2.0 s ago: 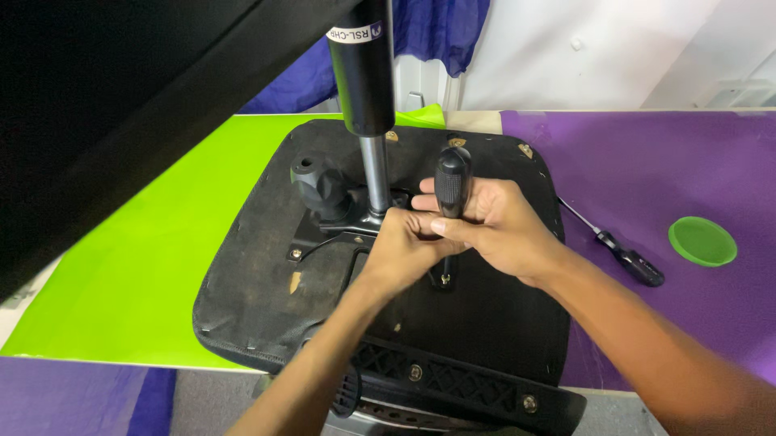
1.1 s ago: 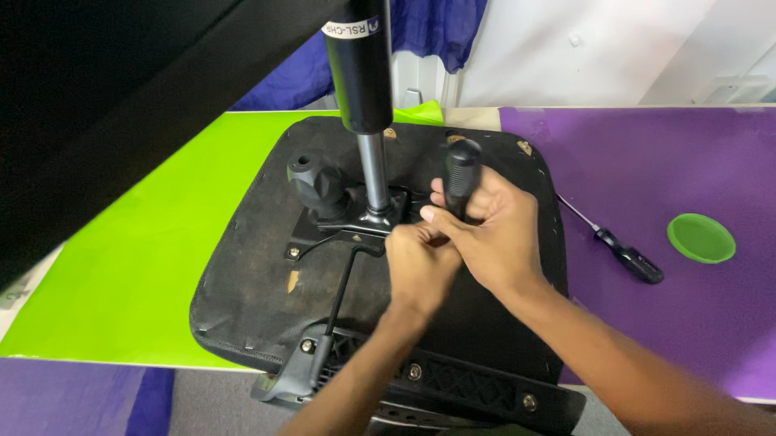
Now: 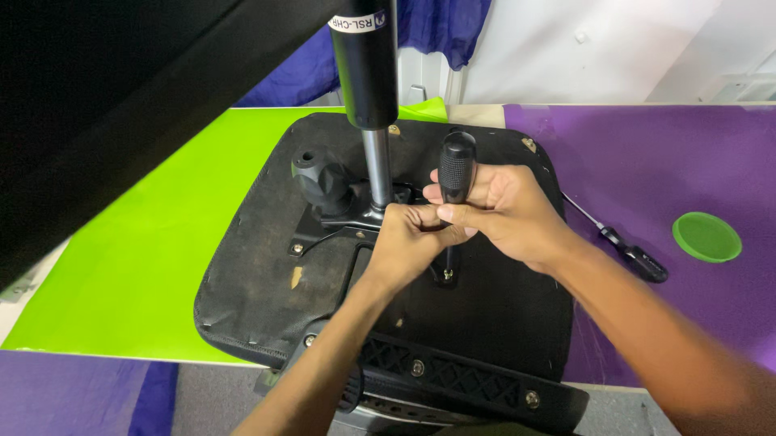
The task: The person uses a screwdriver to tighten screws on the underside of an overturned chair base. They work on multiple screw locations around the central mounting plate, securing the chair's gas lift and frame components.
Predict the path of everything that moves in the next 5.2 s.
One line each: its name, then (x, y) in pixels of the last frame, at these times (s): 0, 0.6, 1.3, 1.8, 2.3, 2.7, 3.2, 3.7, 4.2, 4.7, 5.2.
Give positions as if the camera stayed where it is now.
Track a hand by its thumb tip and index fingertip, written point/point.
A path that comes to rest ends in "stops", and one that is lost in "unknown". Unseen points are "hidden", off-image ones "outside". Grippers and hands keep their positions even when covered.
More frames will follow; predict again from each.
large screwdriver with textured black handle: (455, 194) (459, 196) (458, 197) (462, 208) (459, 201) (458, 199) (459, 201) (463, 203) (465, 199) (467, 200) (455, 193)
left hand: (470, 229)/(472, 220) (470, 229)/(472, 225) (468, 236)/(473, 226) (465, 238)/(474, 231) (466, 230)/(461, 239) (470, 236)/(473, 226) stops
right hand: (447, 211)/(434, 183) (435, 212)/(431, 173) (438, 218)/(431, 181) (431, 215)/(439, 177) (437, 212)/(444, 183) (442, 218)/(434, 179) (438, 217)/(439, 178) (433, 208)/(445, 172) (437, 210)/(434, 173) (438, 213)/(430, 183) (438, 206)/(436, 180)

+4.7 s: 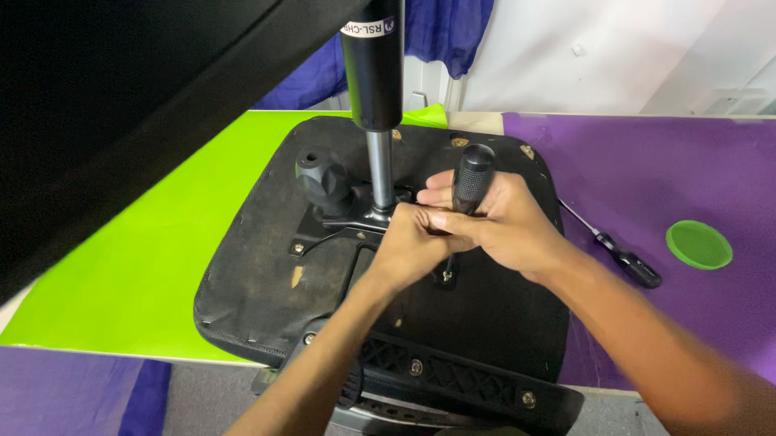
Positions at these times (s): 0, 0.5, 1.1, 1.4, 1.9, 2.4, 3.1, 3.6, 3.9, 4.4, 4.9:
large screwdriver with textured black handle: (467, 203) (455, 196) (467, 200) (463, 203) (458, 196) (464, 202) (458, 197) (460, 194) (463, 199) (455, 193) (455, 192)
left hand: (474, 237)/(473, 227) (468, 229)/(469, 227) (468, 234)/(468, 236) (474, 241)/(474, 231) (469, 230)/(473, 225) (471, 230)/(470, 230) (469, 231)/(450, 247) (465, 231)/(458, 235) (473, 235)/(476, 226) (464, 223)/(453, 236) (472, 226)/(472, 223)
right hand: (438, 216)/(431, 186) (438, 209)/(436, 183) (436, 205)/(441, 175) (439, 220)/(429, 188) (441, 211)/(435, 173) (437, 207)/(449, 174) (440, 209)/(449, 183) (437, 205)/(443, 176) (437, 214)/(440, 176) (436, 204)/(442, 181) (445, 205)/(438, 171)

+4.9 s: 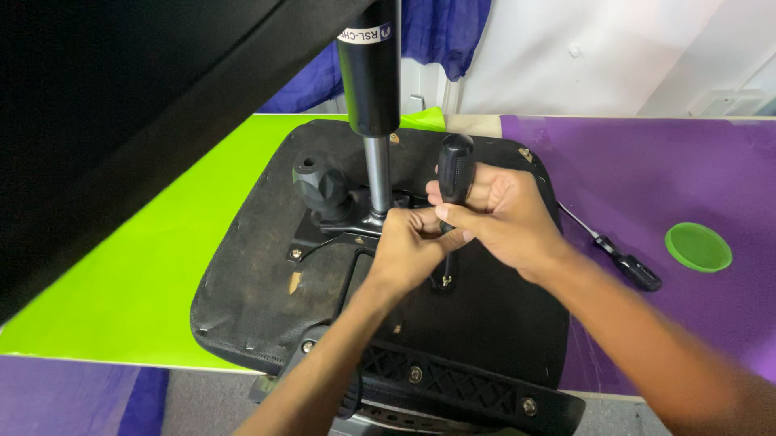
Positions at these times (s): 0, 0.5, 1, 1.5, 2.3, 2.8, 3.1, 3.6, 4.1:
large screwdriver with textured black handle: (453, 196) (462, 206) (460, 202) (472, 205) (448, 198) (456, 202) (458, 203) (456, 197) (454, 204)
left hand: (470, 230)/(471, 227) (475, 245)/(478, 232) (471, 239)/(476, 225) (472, 240)/(467, 235) (468, 228)/(469, 221) (461, 243)/(447, 254) (468, 241)/(472, 231) (467, 232)/(464, 242) (459, 235)/(455, 245)
right hand: (444, 210)/(436, 175) (440, 223)/(434, 185) (444, 216)/(439, 178) (441, 206)/(451, 173) (440, 213)/(438, 176) (435, 214)/(441, 193) (447, 214)/(433, 185) stops

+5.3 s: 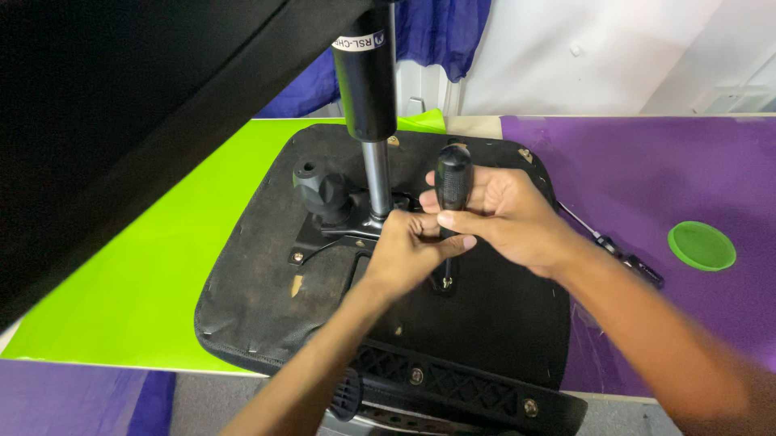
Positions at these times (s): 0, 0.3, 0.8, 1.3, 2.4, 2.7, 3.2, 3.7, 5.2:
large screwdriver with textured black handle: (452, 203) (464, 205) (463, 198) (452, 197) (470, 189) (448, 201) (464, 195) (464, 201) (464, 189)
left hand: (470, 243)/(468, 235) (469, 240)/(471, 233) (468, 235)/(463, 236) (467, 229)/(458, 229) (479, 244)/(486, 230) (481, 243)/(467, 236) (473, 248)/(476, 246) (480, 240)/(465, 215) (477, 241)/(480, 239)
right hand: (442, 217)/(428, 183) (435, 207)/(442, 177) (441, 200)/(458, 164) (430, 205)/(446, 152) (422, 182)/(447, 199) (410, 195)/(434, 180) (413, 201)/(443, 204) (412, 206)/(440, 201) (412, 198)/(443, 193)

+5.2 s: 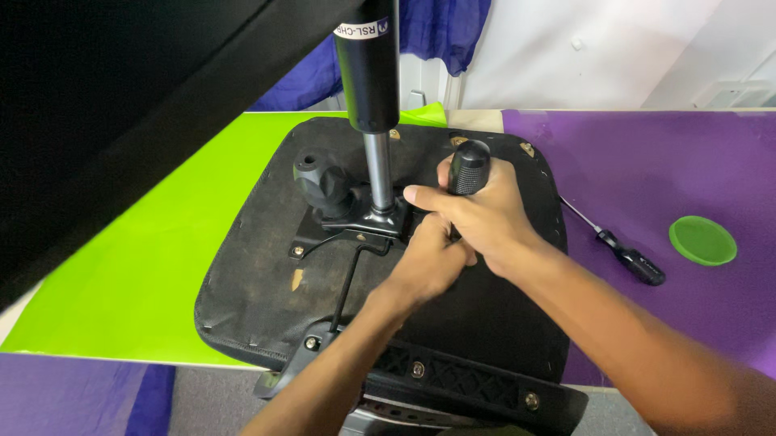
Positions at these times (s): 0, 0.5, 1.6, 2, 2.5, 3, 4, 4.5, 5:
large screwdriver with textured black handle: (466, 187) (463, 201) (465, 186) (467, 195) (449, 192) (427, 207) (382, 238) (448, 232) (432, 235)
left hand: (478, 239)/(482, 237) (485, 238)/(471, 221) (477, 235)/(477, 237) (479, 237)/(474, 228) (464, 239)/(465, 236) (446, 230)/(451, 218) (413, 226)/(400, 252) (470, 242)/(452, 271) (440, 274)/(436, 258)
right hand: (413, 196)/(444, 191) (405, 203)/(441, 186) (411, 197)/(440, 193) (411, 199)/(443, 189) (409, 198)/(424, 184) (441, 236)/(431, 158) (437, 289)/(446, 278) (452, 280)/(459, 281) (447, 288)/(441, 278)

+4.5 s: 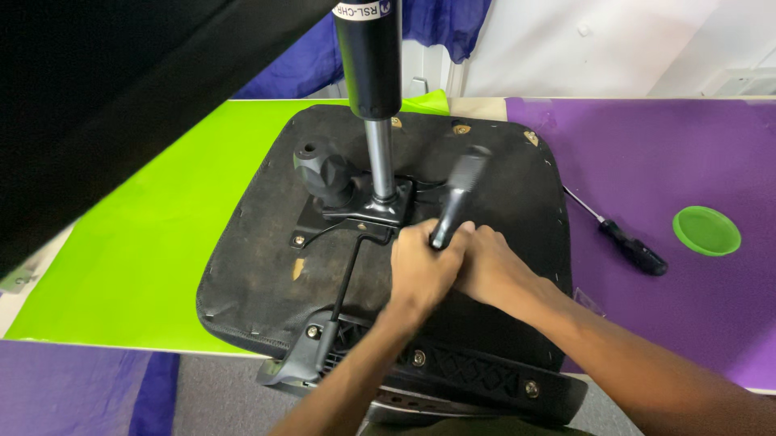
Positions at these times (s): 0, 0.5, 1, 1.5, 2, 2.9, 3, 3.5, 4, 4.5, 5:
large screwdriver with textured black handle: (449, 218) (433, 222) (432, 231) (411, 218) (422, 213) (496, 195) (494, 193) (499, 181) (488, 175) (483, 181) (472, 174)
small metal screw: hidden hidden hidden hidden (464, 242) (531, 204) (532, 200) (567, 189) (592, 205) (619, 207) (661, 211)
left hand: (470, 227)/(452, 257) (441, 261)/(437, 244) (446, 278)/(430, 257) (448, 241)/(418, 242) (462, 224)/(434, 237) (513, 203)/(509, 205) (506, 205)/(507, 197) (505, 197)/(507, 188) (498, 192)/(498, 180) (497, 197)/(493, 184) (478, 188)/(478, 180)
right hand: (453, 266)/(459, 268) (448, 274)/(442, 264) (446, 262)/(449, 268) (446, 269)/(439, 242) (467, 251)/(458, 246) (531, 213)/(526, 197) (530, 210)/(525, 194) (563, 199)/(564, 182) (589, 214)/(590, 202) (576, 208)/(577, 197) (510, 185)/(504, 173)

